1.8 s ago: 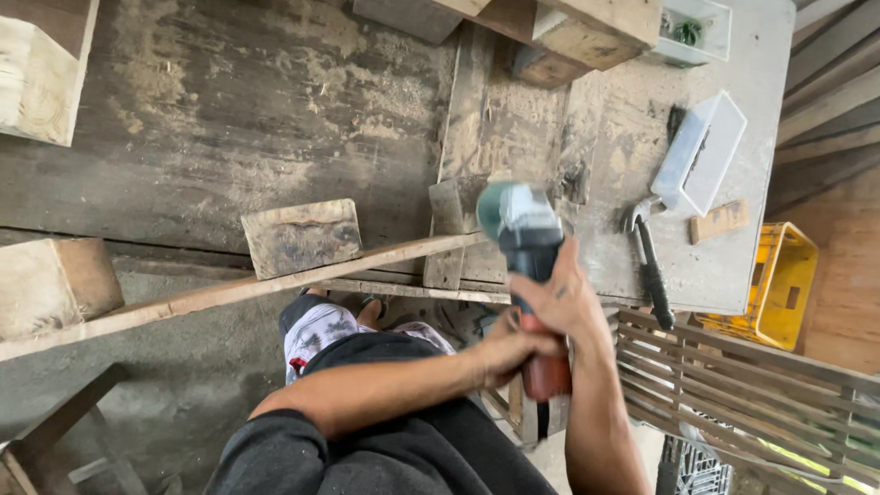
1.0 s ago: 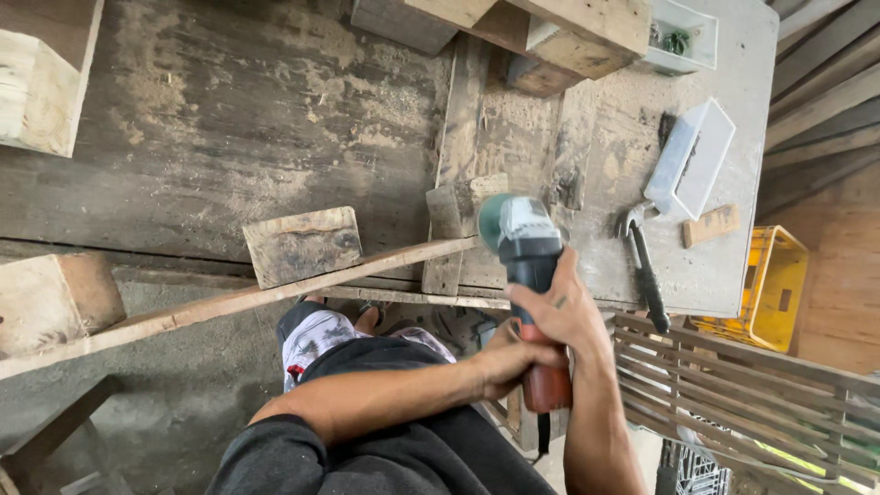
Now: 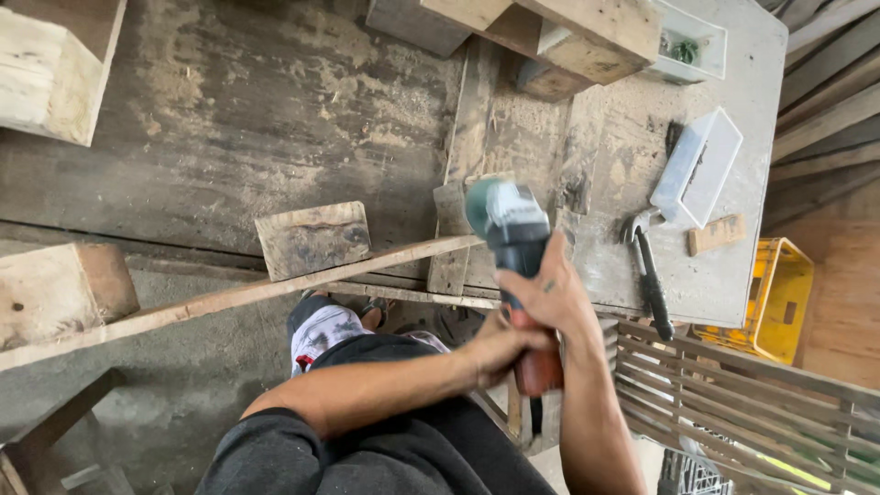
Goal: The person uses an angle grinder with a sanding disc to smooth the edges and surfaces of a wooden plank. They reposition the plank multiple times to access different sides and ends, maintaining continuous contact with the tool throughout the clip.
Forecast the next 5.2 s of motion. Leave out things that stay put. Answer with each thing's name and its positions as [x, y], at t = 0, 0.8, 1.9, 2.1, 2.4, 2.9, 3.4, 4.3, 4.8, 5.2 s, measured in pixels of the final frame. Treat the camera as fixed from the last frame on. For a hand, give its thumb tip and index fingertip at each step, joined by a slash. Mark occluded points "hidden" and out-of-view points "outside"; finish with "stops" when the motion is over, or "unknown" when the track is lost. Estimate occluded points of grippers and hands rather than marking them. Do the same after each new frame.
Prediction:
red and black angle grinder: [524, 272] [534, 306] [529, 268] [538, 254] [547, 243] [529, 241] [511, 253] [576, 314] [559, 331] [563, 348]
wooden plank with three blocks: [264, 289] [264, 289] [264, 289] [264, 289] [264, 289] [264, 289] [264, 289] [264, 289] [264, 289] [280, 245]
left hand: [550, 346]/[549, 320] [560, 377]/[557, 341] [551, 337]/[556, 310] [555, 328]/[560, 302] [561, 313]/[563, 288] [559, 306]/[562, 281] [546, 321]/[551, 291] [563, 382]/[565, 343] [473, 316]/[468, 281] [419, 219]/[375, 212]
right hand: [503, 279]/[546, 246] [509, 307]/[553, 269] [510, 269]/[557, 233] [514, 261]/[564, 225] [516, 249]/[562, 218] [510, 248]/[552, 207] [500, 265]/[540, 217] [555, 314]/[589, 294] [555, 334]/[554, 313] [563, 355]/[563, 333]

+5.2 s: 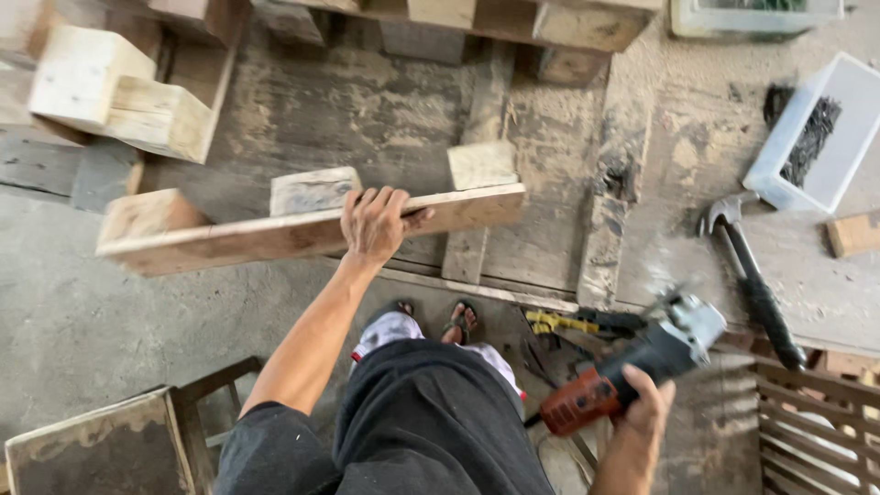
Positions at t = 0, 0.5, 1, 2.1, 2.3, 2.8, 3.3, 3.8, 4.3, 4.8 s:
red and black angle grinder: [635, 364] [586, 462] [543, 399] [464, 410] [472, 394] [471, 398] [463, 411] [474, 393] [460, 416] [471, 400]
wooden plank with three blocks: [316, 231] [376, 198] [367, 189] [353, 198] [351, 197] [355, 196] stops
left hand: [438, 210]/[405, 208] [485, 240]/[453, 229] [419, 249]/[472, 205] [380, 262]/[439, 210] [379, 262]/[437, 210] [386, 259]/[443, 208] stops
right hand: [632, 371]/[638, 348] [579, 461]/[598, 440] [533, 395]/[547, 373] [448, 409]/[455, 371] [454, 403]/[455, 366] [449, 409]/[454, 373] [445, 415]/[453, 377] [447, 410]/[454, 377] [445, 412]/[457, 372] [453, 405]/[460, 370]

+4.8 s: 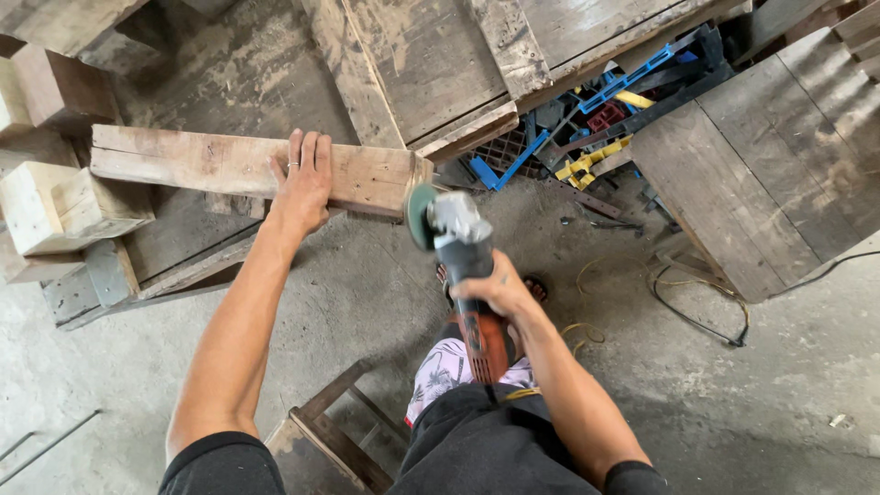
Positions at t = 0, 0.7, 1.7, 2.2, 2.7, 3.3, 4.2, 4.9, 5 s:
red and black angle grinder: [469, 275] [466, 281] [470, 259] [470, 295] [470, 280] [471, 250] [472, 278] [468, 268] [469, 285]
right hand: [447, 288]/[445, 255] [445, 281]/[440, 243] [449, 278]/[448, 246] [445, 297]/[440, 261] [445, 286]/[441, 251] [449, 268]/[445, 245] [449, 279]/[444, 252] [447, 283]/[442, 258] [445, 292]/[442, 263]

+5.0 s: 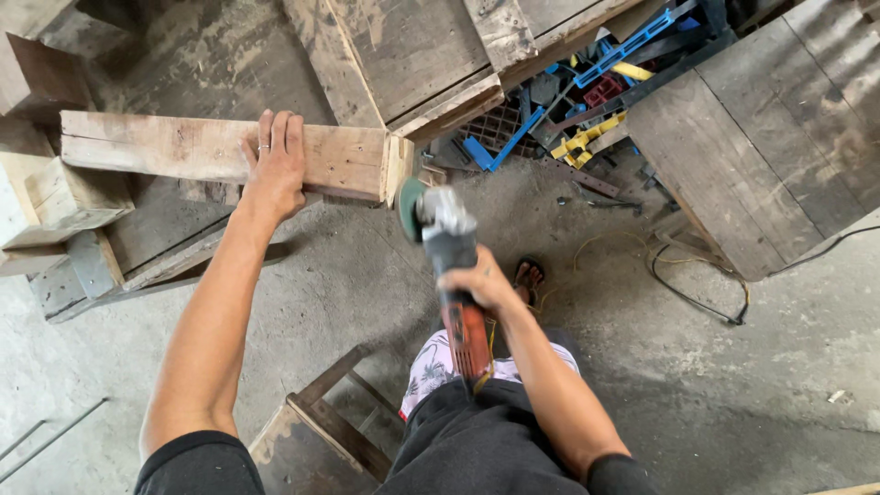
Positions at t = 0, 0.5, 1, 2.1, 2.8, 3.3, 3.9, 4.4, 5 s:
red and black angle grinder: [455, 269] [445, 272] [446, 275] [445, 265] [453, 286] [456, 276] [459, 243] [461, 267] [459, 231]
right hand: [429, 277]/[427, 247] [421, 274]/[428, 249] [414, 276]/[428, 249] [422, 265]/[427, 248] [426, 281]/[425, 253] [430, 270]/[427, 243] [440, 253]/[434, 239] [436, 266]/[431, 241] [430, 232]/[450, 201]

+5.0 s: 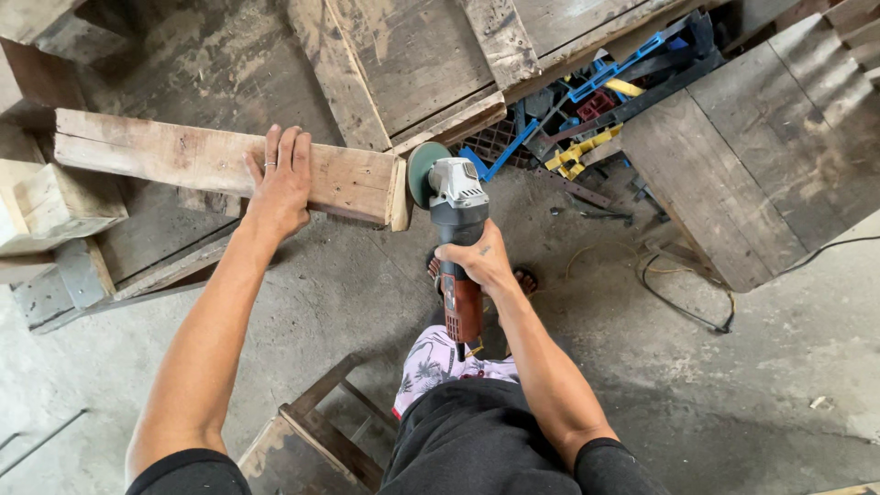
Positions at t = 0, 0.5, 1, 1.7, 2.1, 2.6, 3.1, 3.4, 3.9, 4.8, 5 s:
red and black angle grinder: [461, 243] [460, 247] [455, 243] [453, 246] [454, 241] [456, 266] [470, 261] [531, 270] [615, 309] [626, 297] [639, 267]
wooden plank with three blocks: [227, 162] [230, 163] [230, 163] [232, 164] [233, 164] [230, 164] [225, 161] [221, 159] [254, 153] [253, 142] [201, 151]
left hand: [303, 204]/[311, 120] [305, 205]/[311, 121] [307, 207]/[310, 120] [303, 209]/[310, 120] [305, 205]/[310, 116] [306, 206]/[311, 113] [318, 204]/[317, 111] [274, 197]/[259, 108] [220, 175]/[215, 83] [219, 165]/[253, 130] [173, 159]/[162, 118]
right hand: [432, 245]/[451, 214] [432, 248]/[453, 210] [427, 245]/[442, 214] [426, 248]/[436, 223] [425, 239]/[435, 217] [427, 265]/[436, 235] [440, 253]/[453, 231] [515, 257]/[519, 249] [625, 289]/[624, 273] [633, 283]/[637, 267] [630, 257]/[649, 239]

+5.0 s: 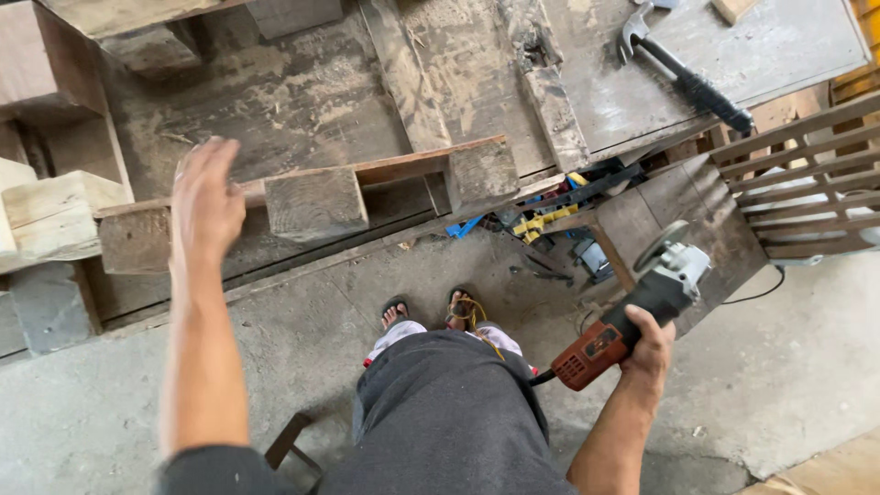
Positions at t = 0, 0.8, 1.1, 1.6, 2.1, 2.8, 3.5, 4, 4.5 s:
red and black angle grinder: [635, 316] [584, 223] [567, 243] [599, 266] [580, 278] [580, 274] [598, 268] [591, 257] [595, 269]
left hand: [240, 184]/[245, 144] [621, 288]/[619, 266] [614, 318]/[617, 283] [623, 354]/[631, 321] [617, 370]/[628, 339] [615, 369]/[624, 341] [621, 354]/[631, 331] [630, 339]/[631, 324] [636, 346]/[635, 329]
right hand: [632, 309]/[639, 295] [554, 235]/[602, 200] [540, 255]/[588, 215] [554, 273]/[609, 234] [552, 284]/[606, 241] [538, 282]/[587, 238] [560, 274]/[616, 243] stops

